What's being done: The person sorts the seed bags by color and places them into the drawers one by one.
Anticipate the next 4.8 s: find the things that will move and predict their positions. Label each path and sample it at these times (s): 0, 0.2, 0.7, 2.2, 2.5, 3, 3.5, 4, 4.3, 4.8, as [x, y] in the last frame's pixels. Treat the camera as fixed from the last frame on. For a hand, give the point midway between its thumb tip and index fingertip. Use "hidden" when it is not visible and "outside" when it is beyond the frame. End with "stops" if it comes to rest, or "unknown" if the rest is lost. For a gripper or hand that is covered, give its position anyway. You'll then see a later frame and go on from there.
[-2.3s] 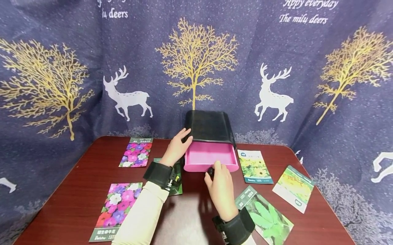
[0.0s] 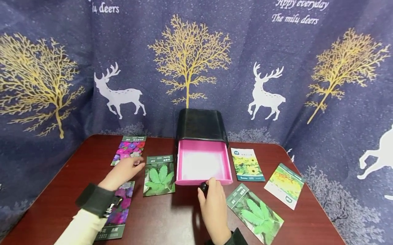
pink and purple flower seed packet: [119, 210] [119, 210] [115, 206] [172, 190] [182, 183] [194, 190] [207, 172] [205, 168] [203, 162] [204, 158]
left hand: [143, 162] [127, 177] [120, 188] [160, 163] [173, 159] [187, 159] [180, 152] [188, 164] [186, 158] [190, 159]
right hand: [203, 189] [202, 189] [203, 188] [206, 189] [216, 186] [203, 186] [214, 170] [216, 165] [215, 164] [210, 161]

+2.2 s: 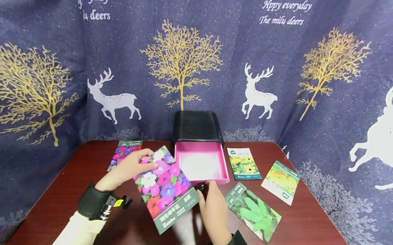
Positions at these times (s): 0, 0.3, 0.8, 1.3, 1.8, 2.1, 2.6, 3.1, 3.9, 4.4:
pink and purple flower seed packet: [165, 189] [176, 182] [188, 189] [201, 171] [199, 168] [198, 162] stops
left hand: [156, 165] [169, 161] [183, 160] [176, 153] [184, 165] [182, 160] [186, 160] [188, 169] [191, 166] [165, 152]
right hand: [202, 189] [212, 185] [199, 186] [209, 170] [212, 165] [210, 163] [206, 161] [204, 168] [204, 163] [209, 183]

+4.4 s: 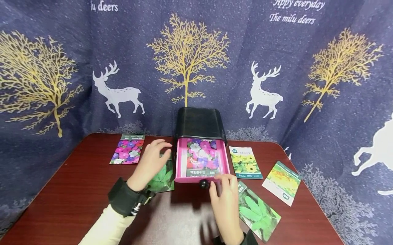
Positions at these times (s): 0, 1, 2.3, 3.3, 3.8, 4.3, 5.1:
pink and purple flower seed packet: [128, 149] [131, 149] [129, 147] [139, 135] [151, 138] [170, 151] [191, 180]
left hand: [169, 148] [121, 147] [124, 157] [128, 139] [137, 144] [157, 156] [176, 178]
right hand: [212, 182] [200, 185] [200, 185] [201, 184] [202, 184] [207, 180] [218, 155]

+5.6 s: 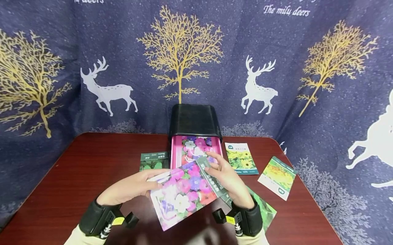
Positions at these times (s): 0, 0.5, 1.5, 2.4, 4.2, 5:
pink and purple flower seed packet: [187, 191] [195, 161] [187, 170] [193, 163] [192, 156] [187, 152]
left hand: [168, 178] [168, 170] [175, 173] [180, 162] [185, 159] [174, 128]
right hand: [205, 160] [221, 156] [205, 166] [204, 167] [202, 160] [197, 183]

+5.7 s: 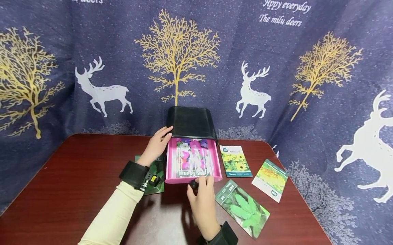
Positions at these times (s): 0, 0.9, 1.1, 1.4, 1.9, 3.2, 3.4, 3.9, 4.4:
pink top drawer with black knob: [193, 163] [193, 158] [193, 157] [193, 156] [193, 151] [192, 144] stops
right hand: [192, 185] [192, 174] [192, 171] [192, 167] [191, 158] [190, 146] [191, 147] [189, 157] [189, 161]

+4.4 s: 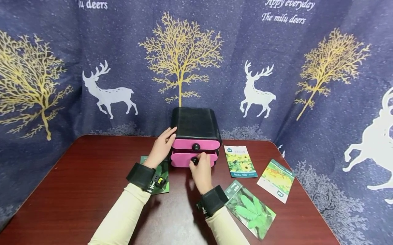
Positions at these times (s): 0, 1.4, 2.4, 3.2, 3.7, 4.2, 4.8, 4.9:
pink middle drawer with black knob: [193, 159] [195, 167] stops
green leaf seed packet: [160, 176] [160, 176] [160, 176] [155, 176] [154, 179] [142, 183] [140, 187] [144, 184]
right hand: [193, 161] [194, 182] [195, 190] stops

